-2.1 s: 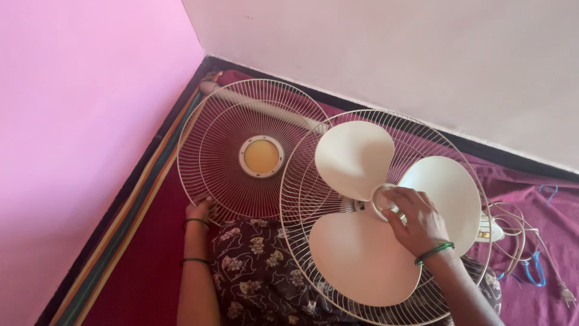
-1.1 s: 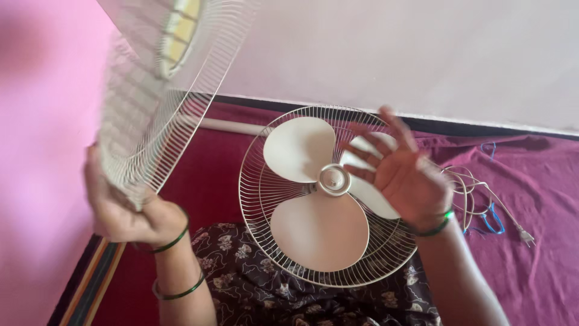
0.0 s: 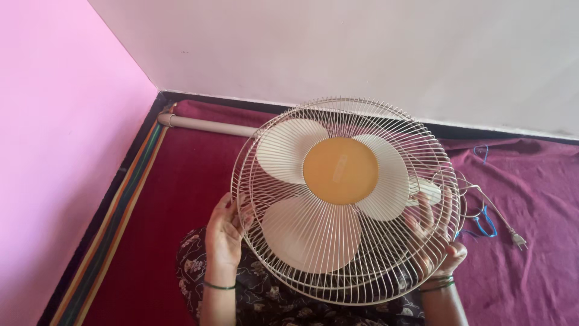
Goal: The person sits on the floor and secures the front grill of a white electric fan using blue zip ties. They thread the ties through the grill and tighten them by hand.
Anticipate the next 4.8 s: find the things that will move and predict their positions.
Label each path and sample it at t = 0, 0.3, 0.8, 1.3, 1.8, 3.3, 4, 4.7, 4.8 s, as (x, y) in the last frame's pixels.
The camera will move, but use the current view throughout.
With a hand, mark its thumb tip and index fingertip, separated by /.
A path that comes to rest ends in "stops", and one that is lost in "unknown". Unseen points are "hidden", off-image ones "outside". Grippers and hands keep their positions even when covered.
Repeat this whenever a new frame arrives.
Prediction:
white wire front fan grill with yellow center: (340, 170) (327, 168) (324, 169) (317, 178) (318, 174) (315, 172) (319, 176) stops
left hand: (224, 206)/(231, 194) (245, 193)/(223, 191) (244, 190)/(220, 185) (235, 201)/(209, 193) (236, 199)/(209, 192) (238, 194)/(218, 191) (247, 197)/(223, 193) stops
right hand: (451, 252)/(444, 194) (434, 239)/(417, 196) (427, 218)/(418, 211) (417, 223)/(411, 223) (416, 204)/(417, 202) (371, 150)/(393, 137) (374, 156)/(394, 144) stops

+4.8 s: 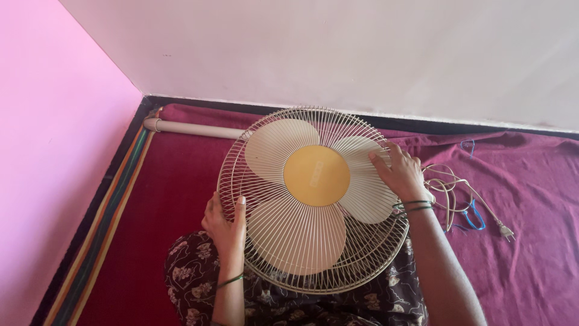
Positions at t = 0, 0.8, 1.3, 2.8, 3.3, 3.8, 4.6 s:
white wire front fan grill with yellow center: (317, 176) (315, 175) (313, 176) (309, 180) (308, 180) (308, 179) (301, 170)
left hand: (244, 199)/(217, 195) (243, 198)/(215, 195) (241, 196)/(216, 192) (237, 194)/(211, 187) (254, 185)/(229, 163) (373, 184)/(354, 141) (364, 177)/(346, 137)
right hand: (371, 155)/(389, 143) (386, 155)/(391, 141) (385, 158)/(392, 145) (383, 167)/(392, 153) (383, 167)/(391, 153) (382, 166)/(393, 152) (483, 206)/(481, 197)

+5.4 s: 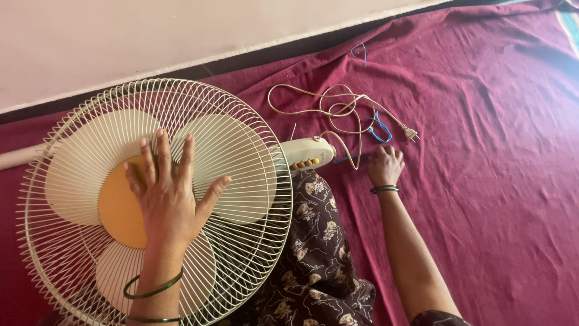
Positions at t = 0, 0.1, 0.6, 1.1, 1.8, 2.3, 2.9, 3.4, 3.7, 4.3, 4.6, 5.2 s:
white wire front fan grill with yellow center: (145, 200) (144, 202) (147, 213) (147, 213) (147, 213) (147, 213) (147, 213) (188, 185) (189, 183) (188, 187) (188, 187) (185, 184)
blue zip tie: (355, 158) (367, 156) (320, 135) (221, 175) (199, 184) (202, 180) (67, 220) (60, 227) (14, 255) (54, 226) hidden hidden
left hand: (226, 180)/(187, 136) (225, 180)/(186, 137) (226, 192)/(205, 155) (210, 189)/(207, 178) (205, 183)/(200, 177) (105, 185)/(102, 179) outside (78, 258)/(16, 257) (86, 262)/(14, 253) (85, 268)/(3, 263) (84, 266)/(3, 262) (77, 269)/(3, 263)
right hand: (371, 158)/(374, 154) (387, 157)/(389, 156) (336, 138)/(337, 133) (251, 168)/(254, 164) (219, 182)/(212, 175) (212, 176)/(206, 175) (76, 214)/(80, 209) (83, 214)/(85, 209) (32, 242)/(35, 240) (36, 263)/(37, 255) (48, 264)/(51, 254) (34, 268)/(35, 257)

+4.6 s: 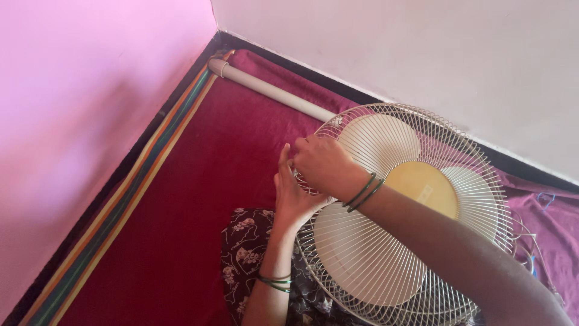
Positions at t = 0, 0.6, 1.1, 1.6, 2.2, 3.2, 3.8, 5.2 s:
right hand: (303, 170)/(304, 164) (301, 167)/(307, 160) (302, 160)/(309, 149) (300, 160)/(302, 151) (318, 147)/(311, 150) (310, 157)/(301, 159) (311, 158)/(302, 152) (303, 154)/(304, 155)

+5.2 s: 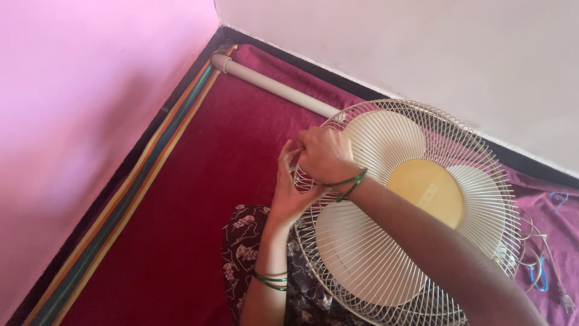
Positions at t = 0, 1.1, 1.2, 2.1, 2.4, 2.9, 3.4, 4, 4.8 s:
left hand: (333, 188)/(288, 140) (295, 160)/(298, 150) (295, 157)/(297, 149) (298, 161)/(298, 152) (298, 163)/(303, 153) (298, 157)/(300, 153) (298, 157)/(300, 154) (287, 153)/(286, 147) (292, 146)/(279, 139)
right hand: (305, 150)/(306, 151) (301, 154)/(303, 155) (298, 157)/(301, 155) (308, 156)/(304, 153) (307, 153)/(301, 151) (308, 149)/(303, 151) (308, 153)/(303, 153) (307, 148)/(305, 146) (301, 144)/(297, 141)

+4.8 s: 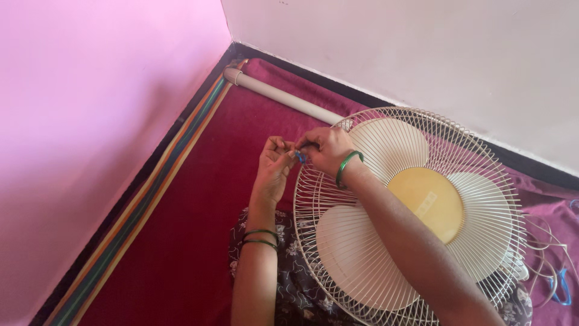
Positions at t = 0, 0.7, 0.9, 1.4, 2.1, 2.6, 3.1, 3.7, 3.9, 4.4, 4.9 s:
left hand: (295, 150)/(282, 144) (282, 142)/(273, 142) (287, 143)/(279, 141) (294, 146)/(284, 139) (297, 146)/(296, 140) (294, 146)/(297, 148) (287, 145)/(288, 147) (296, 160)/(301, 153) (297, 155)/(300, 159) stops

